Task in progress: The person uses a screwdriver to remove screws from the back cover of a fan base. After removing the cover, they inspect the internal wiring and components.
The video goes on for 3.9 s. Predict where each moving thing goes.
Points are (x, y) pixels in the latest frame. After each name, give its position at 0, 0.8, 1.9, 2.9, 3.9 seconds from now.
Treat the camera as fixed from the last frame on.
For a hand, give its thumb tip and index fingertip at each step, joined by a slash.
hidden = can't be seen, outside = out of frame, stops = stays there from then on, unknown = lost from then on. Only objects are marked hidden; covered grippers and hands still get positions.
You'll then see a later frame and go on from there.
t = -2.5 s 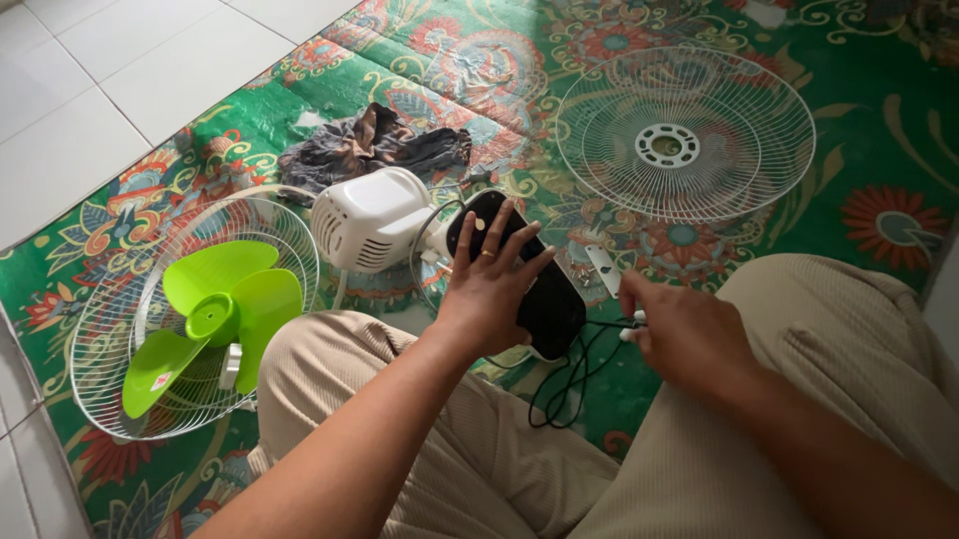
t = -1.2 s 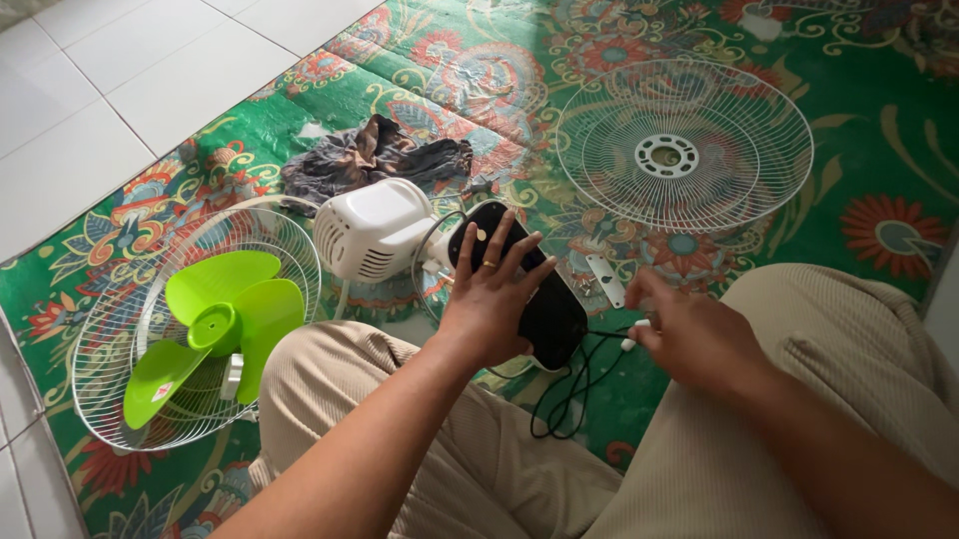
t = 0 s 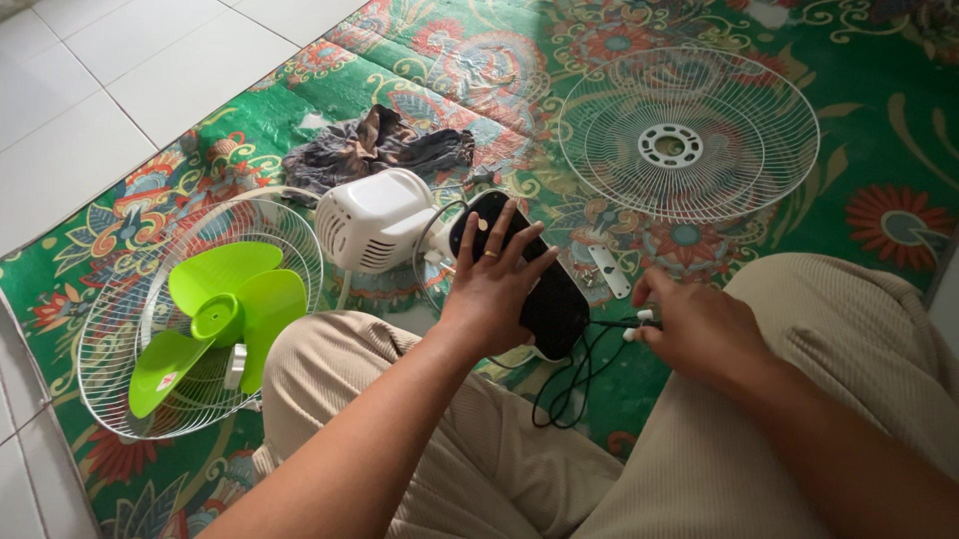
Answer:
right hand: (636, 335)/(649, 303) (639, 320)/(644, 294) (641, 333)/(643, 309) (662, 333)/(655, 321) (654, 323)/(644, 325)

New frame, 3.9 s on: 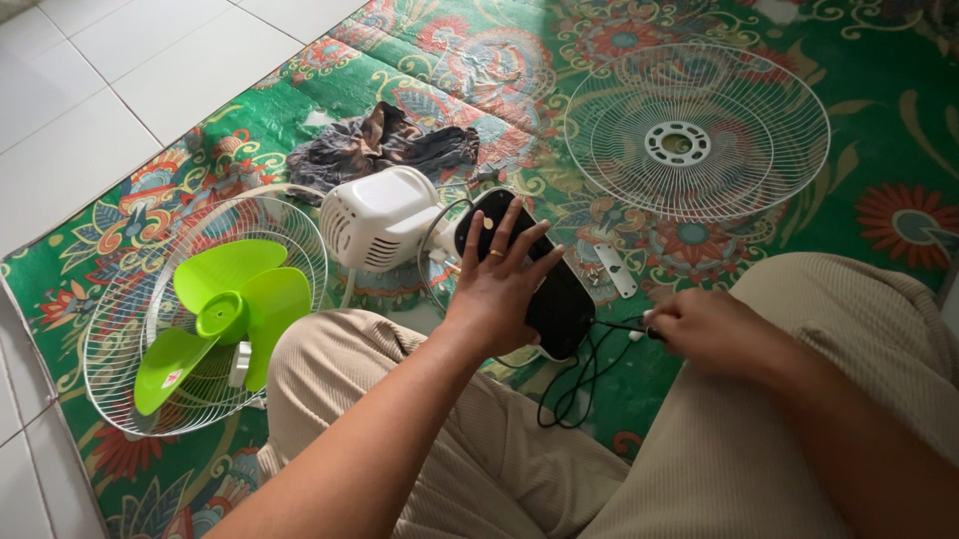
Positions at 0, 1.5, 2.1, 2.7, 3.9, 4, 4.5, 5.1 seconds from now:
black and yellow screwdriver: (647, 329) (645, 327) (649, 332) (663, 330) (658, 329) (662, 332) (649, 333) (638, 367)
right hand: (660, 322)/(649, 324) (641, 332)/(662, 337) (645, 329)/(673, 347) (661, 348)/(667, 325) (642, 330)/(612, 296) (642, 328)/(621, 285) (640, 340)/(633, 325) (633, 368)/(625, 358)

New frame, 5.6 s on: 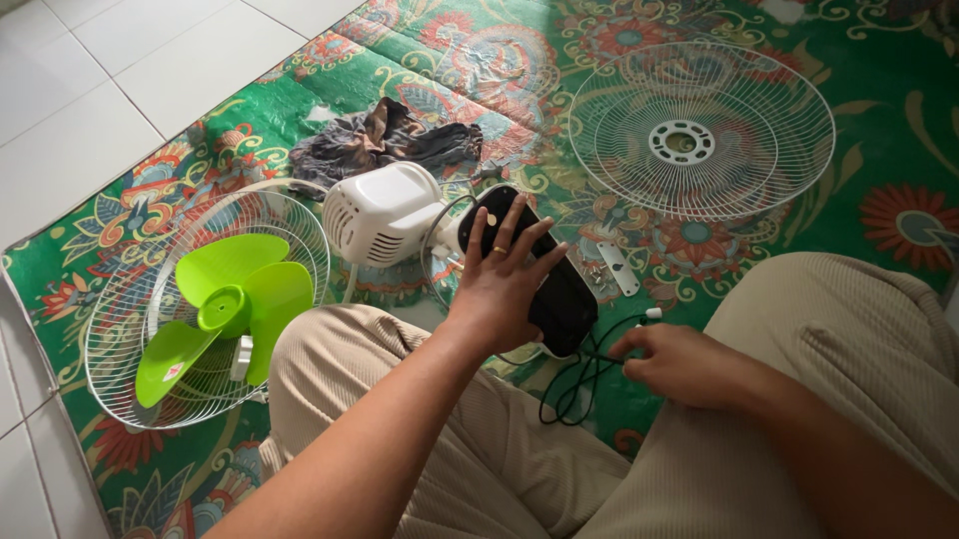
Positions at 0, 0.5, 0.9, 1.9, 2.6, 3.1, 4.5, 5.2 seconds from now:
black and yellow screwdriver: (635, 365) (627, 361) (618, 358) (616, 367) (618, 371) (636, 360) (633, 378) (627, 372)
right hand: (628, 368)/(619, 354) (622, 361)/(612, 352) (616, 366)/(606, 355) (623, 375)/(601, 354) (624, 382)/(590, 353) (623, 338)/(618, 348) (605, 357)/(606, 356) (610, 371)/(599, 358)

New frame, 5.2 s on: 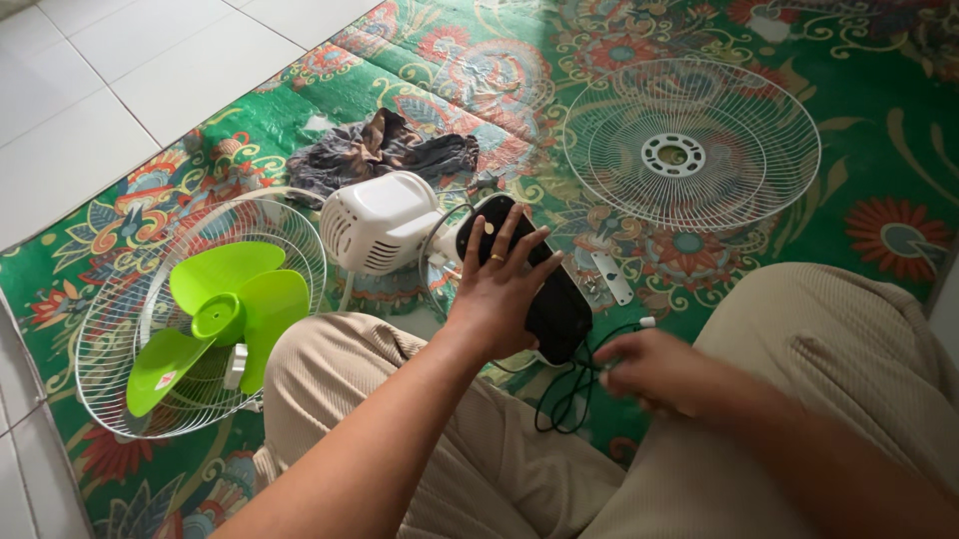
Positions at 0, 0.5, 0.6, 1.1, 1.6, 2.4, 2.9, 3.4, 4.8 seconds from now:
right hand: (610, 376)/(599, 363) (610, 366)/(621, 372) (608, 377)/(623, 376) (629, 352)/(618, 365) (617, 377)/(605, 359) (611, 389)/(617, 367) (634, 358)/(633, 363) (639, 355)/(642, 365) (634, 348)/(637, 352)

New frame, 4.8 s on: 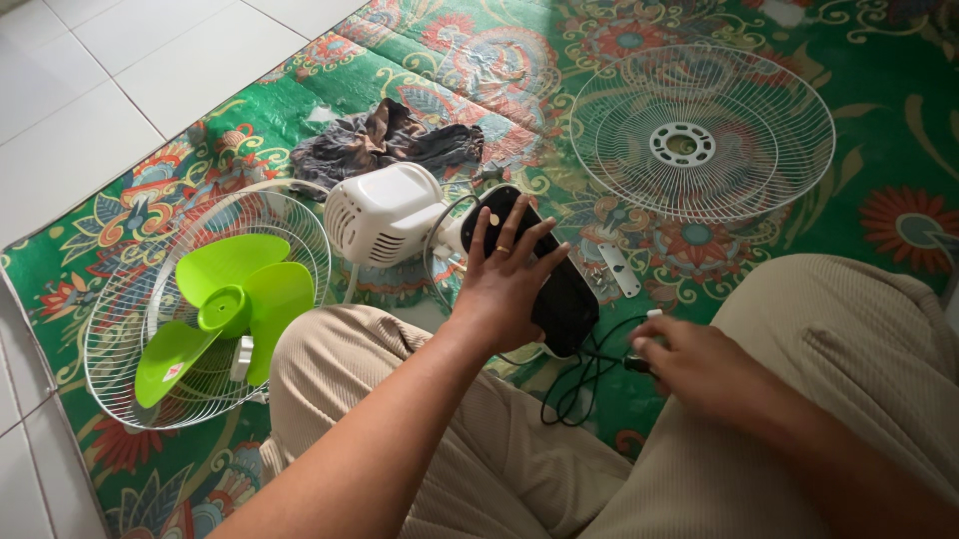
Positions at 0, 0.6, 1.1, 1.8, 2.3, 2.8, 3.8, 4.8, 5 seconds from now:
right hand: (634, 342)/(637, 346) (640, 373)/(646, 340) (631, 358)/(646, 336) (632, 349)/(646, 341) (632, 344)/(648, 334) (625, 359)/(647, 344) (631, 376)/(652, 337) (638, 377)/(649, 338) (630, 373)/(649, 342)

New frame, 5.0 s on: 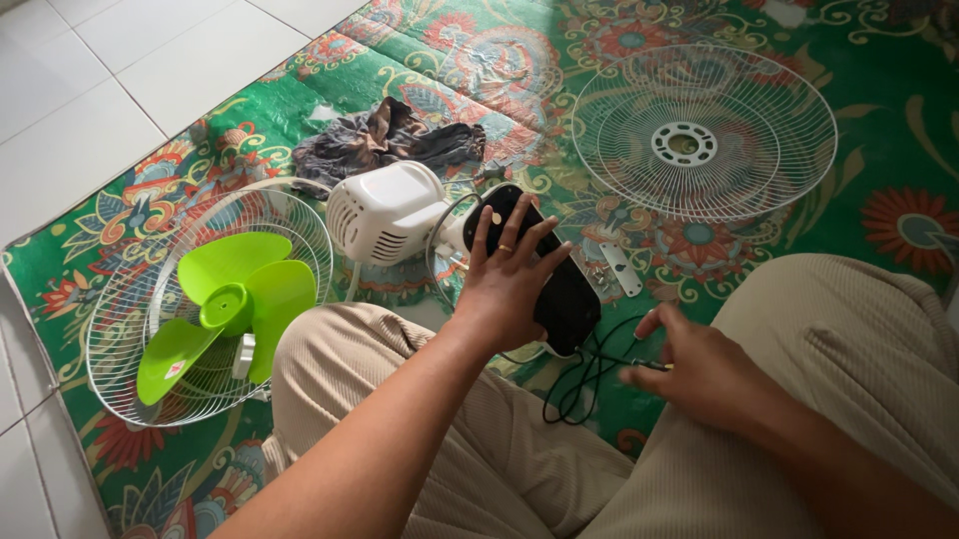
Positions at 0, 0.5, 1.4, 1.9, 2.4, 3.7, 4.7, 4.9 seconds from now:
black and yellow screwdriver: (646, 365) (645, 371) (641, 367) (646, 368) (664, 328) (652, 333) (619, 323) (615, 319)
left hand: (539, 340)/(567, 246) (537, 341)/(567, 246) (538, 339)/(568, 246) (539, 339)/(569, 245) (539, 339)/(569, 244) (538, 341)/(568, 247) (529, 284)/(563, 241) (485, 303)/(545, 249)
right hand: (631, 373)/(650, 342) (637, 385)/(648, 341) (634, 371)/(641, 342) (636, 384)/(643, 355) (656, 336)/(661, 320) (631, 330)/(614, 294) (570, 300)/(578, 278) (558, 297)/(565, 302)

